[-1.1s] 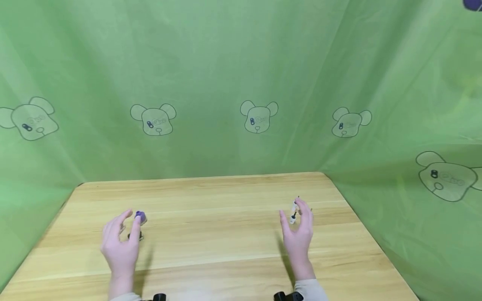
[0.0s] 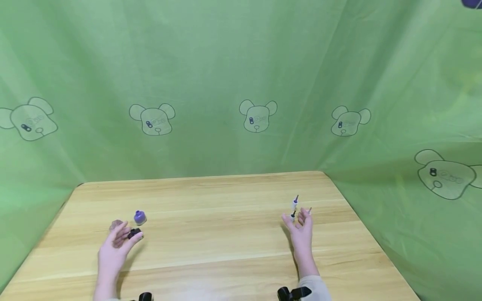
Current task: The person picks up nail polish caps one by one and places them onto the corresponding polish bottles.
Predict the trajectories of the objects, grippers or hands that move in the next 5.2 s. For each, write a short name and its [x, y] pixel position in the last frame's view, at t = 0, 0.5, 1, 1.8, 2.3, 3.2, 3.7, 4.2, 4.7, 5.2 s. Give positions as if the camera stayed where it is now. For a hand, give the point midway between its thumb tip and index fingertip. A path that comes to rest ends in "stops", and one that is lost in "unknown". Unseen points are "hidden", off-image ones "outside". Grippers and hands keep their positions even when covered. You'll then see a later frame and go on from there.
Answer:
black nail polish bottle: [135, 235] [135, 235] [135, 235] [140, 231] [150, 225] [178, 220] [192, 221] [203, 223] [210, 219] [216, 213]
white cap with black brush: [292, 217] [292, 219] [293, 218] [293, 217] [289, 215] [277, 211] [268, 212] [267, 211] [264, 208] [259, 201]
left hand: [148, 226] [149, 230] [148, 232] [153, 229] [163, 222] [192, 218] [206, 219] [217, 222] [223, 217] [230, 212]
right hand: [305, 211] [302, 215] [304, 215] [304, 215] [300, 212] [287, 209] [279, 209] [277, 208] [273, 205] [268, 199]

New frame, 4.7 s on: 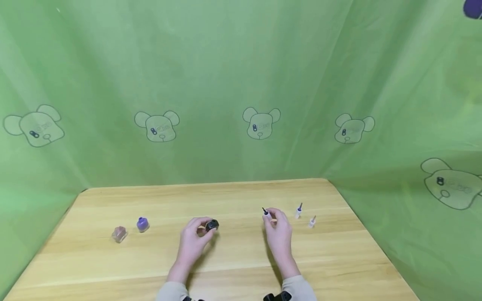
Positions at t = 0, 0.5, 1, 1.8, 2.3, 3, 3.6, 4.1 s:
black nail polish bottle: [212, 226] [219, 220] [223, 218] [229, 221] [230, 222] [231, 222] [232, 222] [233, 224]
white cap with black brush: [267, 215] [262, 208] [259, 205] [257, 206] [248, 212] [247, 216] [246, 218] [243, 221]
left hand: [226, 224] [233, 219] [237, 216] [243, 218] [245, 220] [246, 220] [248, 221] [249, 223]
right hand: [276, 212] [271, 206] [267, 202] [266, 205] [258, 211] [256, 215] [254, 217] [252, 221]

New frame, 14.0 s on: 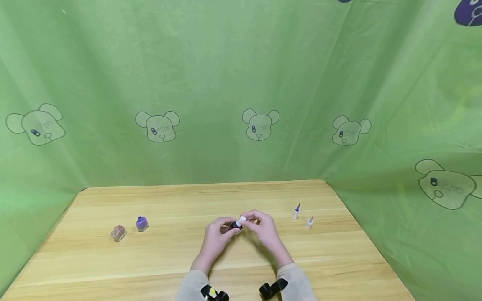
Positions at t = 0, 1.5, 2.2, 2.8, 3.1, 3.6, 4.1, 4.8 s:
black nail polish bottle: [236, 226] [235, 223] [220, 217] [213, 214] [209, 210] [198, 203] [188, 198] [187, 198]
white cap with black brush: [241, 220] [240, 218] [225, 210] [216, 207] [211, 203] [200, 196] [189, 192] [188, 192]
left hand: [250, 223] [249, 222] [234, 215] [226, 211] [222, 208] [211, 201] [201, 196] [199, 197]
right hand: [253, 218] [256, 212] [285, 196] [320, 195] [327, 197] [331, 204] [328, 211] [322, 216]

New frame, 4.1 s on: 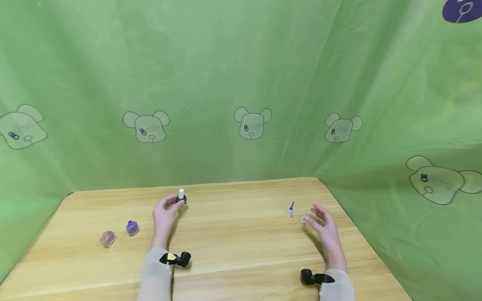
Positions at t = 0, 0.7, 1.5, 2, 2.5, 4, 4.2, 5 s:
left hand: [194, 198] [192, 198] [192, 196] [189, 196] [188, 195] [182, 205] [182, 206] [164, 210]
right hand: [321, 209] [316, 214] [314, 216] [314, 216] [313, 217] [313, 218] [312, 218] [311, 214]

